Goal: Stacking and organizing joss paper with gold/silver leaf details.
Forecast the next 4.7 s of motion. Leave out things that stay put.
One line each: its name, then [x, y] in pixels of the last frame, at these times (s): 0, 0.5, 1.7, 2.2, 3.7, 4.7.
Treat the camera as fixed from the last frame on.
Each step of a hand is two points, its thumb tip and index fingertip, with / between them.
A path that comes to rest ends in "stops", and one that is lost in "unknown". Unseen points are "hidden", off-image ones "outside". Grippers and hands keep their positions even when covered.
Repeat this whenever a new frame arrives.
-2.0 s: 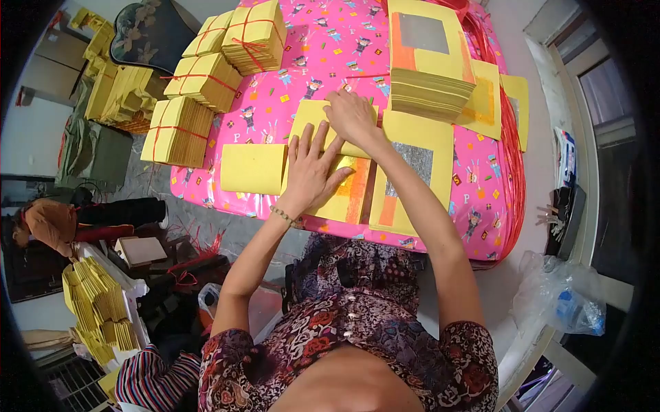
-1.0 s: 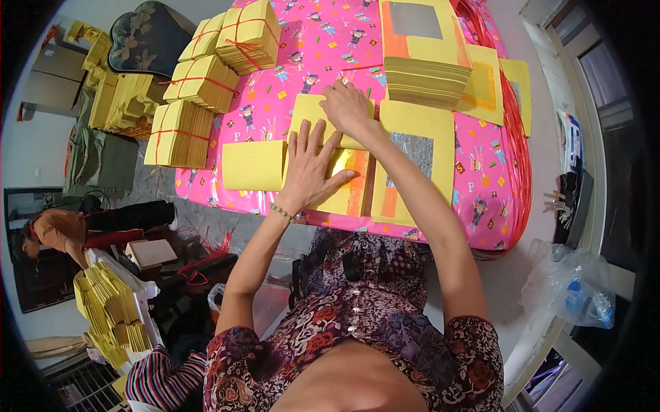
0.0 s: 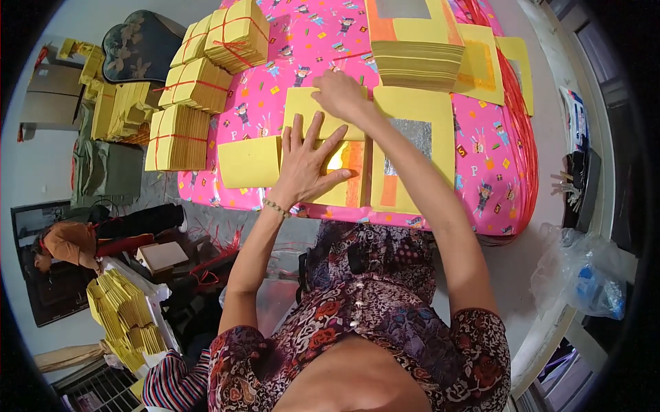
yellow gold-leaf joss paper sheets: [325, 113] [327, 112] [327, 112] [328, 113] [324, 111] [268, 122]
right hand: [316, 93]/[322, 85] [328, 88]/[323, 86] [346, 170]/[347, 124] [346, 171]/[340, 128] [351, 146]/[345, 120] [306, 98]/[313, 76]

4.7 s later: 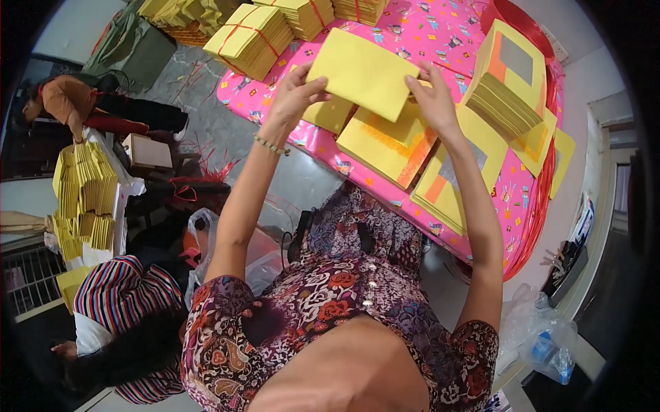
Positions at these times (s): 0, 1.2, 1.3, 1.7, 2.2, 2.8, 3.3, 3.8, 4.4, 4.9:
yellow gold-leaf joss paper sheets: [363, 73] [324, 103] [323, 103] [323, 103] [321, 98] stops
yellow gold-leaf joss paper sheets: [390, 137] [390, 137] [390, 137] [390, 137] [390, 137] [390, 137] [390, 137] [390, 137] [403, 123] [402, 123]
left hand: [325, 77]/[324, 62] [303, 103]/[291, 92] [302, 104]/[289, 92] [298, 104]/[280, 87] [350, 127]/[350, 101] [362, 165]/[364, 109] [359, 162]/[364, 113] [365, 166]/[378, 122] [370, 168]/[384, 151] [373, 169]/[382, 159]
right hand: [407, 76]/[417, 63] [355, 99]/[359, 86] [355, 99]/[358, 86] [369, 87]/[369, 77] [414, 168]/[416, 154] [425, 80]/[429, 73] [417, 82]/[419, 72] [423, 84]/[427, 73] [403, 188]/[409, 175] [410, 178]/[413, 177]

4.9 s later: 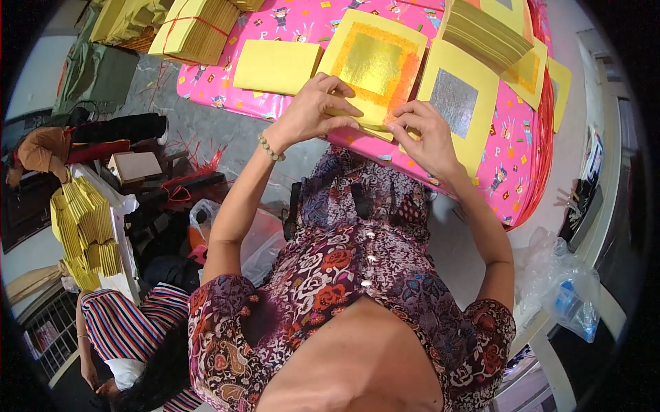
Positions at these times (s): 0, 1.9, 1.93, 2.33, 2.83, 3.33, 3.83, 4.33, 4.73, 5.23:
yellow gold-leaf joss paper sheets: [369, 70] [375, 41] [374, 40] [375, 43] [374, 41] [376, 40] [373, 43] [373, 41] [374, 42] [380, 43]
left hand: [351, 126]/[358, 113] [394, 94]/[401, 53] [396, 93]/[402, 52] [397, 91]/[398, 51] [388, 99]/[387, 57] [382, 91]/[379, 57] [383, 99]/[385, 58] [382, 103]/[388, 61] [385, 106]/[390, 63] [387, 108]/[393, 62]
right hand: [394, 128]/[397, 126] [403, 38]/[407, 29] [403, 36]/[407, 27] [380, 22]/[387, 17] [373, 25]/[377, 22] [371, 29]/[375, 21] [369, 28]/[373, 22] [371, 24]/[374, 22] [375, 28]/[377, 25] [396, 78]/[400, 50]

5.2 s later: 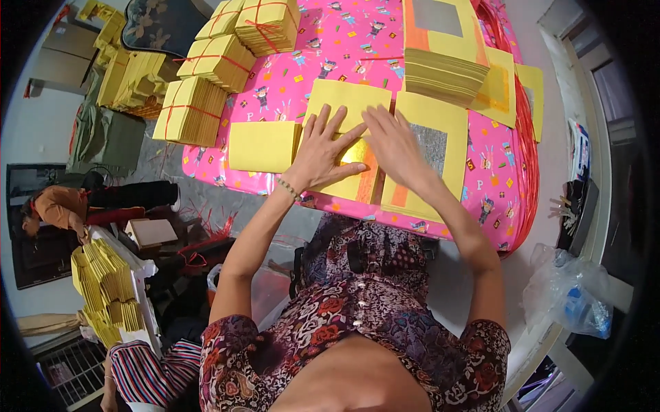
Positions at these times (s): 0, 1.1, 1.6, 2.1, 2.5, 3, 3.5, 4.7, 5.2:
yellow gold-leaf joss paper sheets: [348, 110] [344, 111] [342, 108] [339, 104] [295, 104] [259, 143] stops
yellow gold-leaf joss paper sheets: hidden hidden hidden hidden [327, 154] [327, 154] [327, 154] [327, 154] [338, 145]
left hand: [366, 170]/[364, 125] [347, 163]/[339, 119] [343, 145]/[334, 107] [324, 100]/[305, 91] [279, 108]/[276, 92] [245, 146]/[239, 136] [256, 147]/[249, 138] [275, 146]/[270, 124] [333, 192]/[333, 169]

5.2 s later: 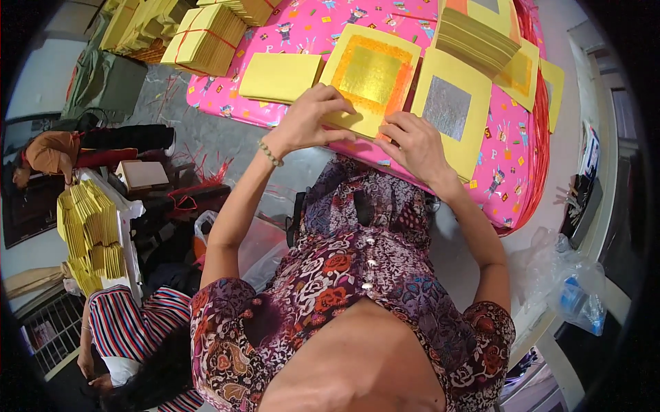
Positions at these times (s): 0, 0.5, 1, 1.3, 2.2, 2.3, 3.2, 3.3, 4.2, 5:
yellow gold-leaf joss paper sheets: [369, 78] [369, 78] [370, 77] [369, 77] [371, 76] [367, 71] [371, 47] [371, 49] [378, 51] [378, 51]
left hand: [348, 134]/[352, 110] [350, 133]/[356, 117] [353, 129]/[355, 121] [352, 127]/[353, 120] [353, 128]/[357, 114] [352, 124]/[355, 109] [390, 99]/[397, 63] [393, 98]/[398, 60] [383, 104]/[381, 70] [387, 111]/[383, 69]
right hand: [381, 143]/[386, 128] [381, 127]/[387, 130] [381, 123]/[387, 127] [380, 120]/[387, 126] [381, 120]/[389, 126] [381, 119]/[389, 122] [404, 51]/[416, 52] [405, 50]/[416, 47] [367, 42]/[371, 37] [366, 40]/[370, 35]

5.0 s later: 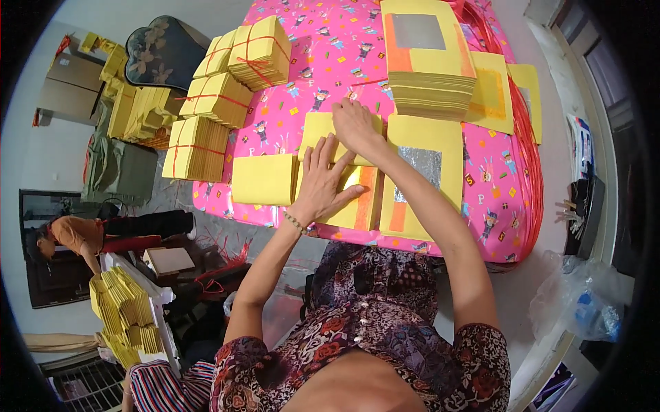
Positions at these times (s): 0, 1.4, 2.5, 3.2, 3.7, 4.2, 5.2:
yellow gold-leaf joss paper sheets: [340, 138] [340, 139] [343, 136] [344, 136] [342, 133] [340, 132] [273, 171]
left hand: [365, 189]/[354, 148] [362, 200]/[355, 156] [359, 197]/[343, 151] [359, 198]/[341, 149] [345, 174]/[330, 141] [321, 138]/[300, 129] [257, 178]/[242, 169]
right hand: [335, 119]/[339, 112] [361, 196]/[361, 158] [365, 191]/[361, 154] [363, 191]/[357, 155] [362, 163]/[359, 148] [359, 160]/[358, 147] [290, 156]/[288, 135]

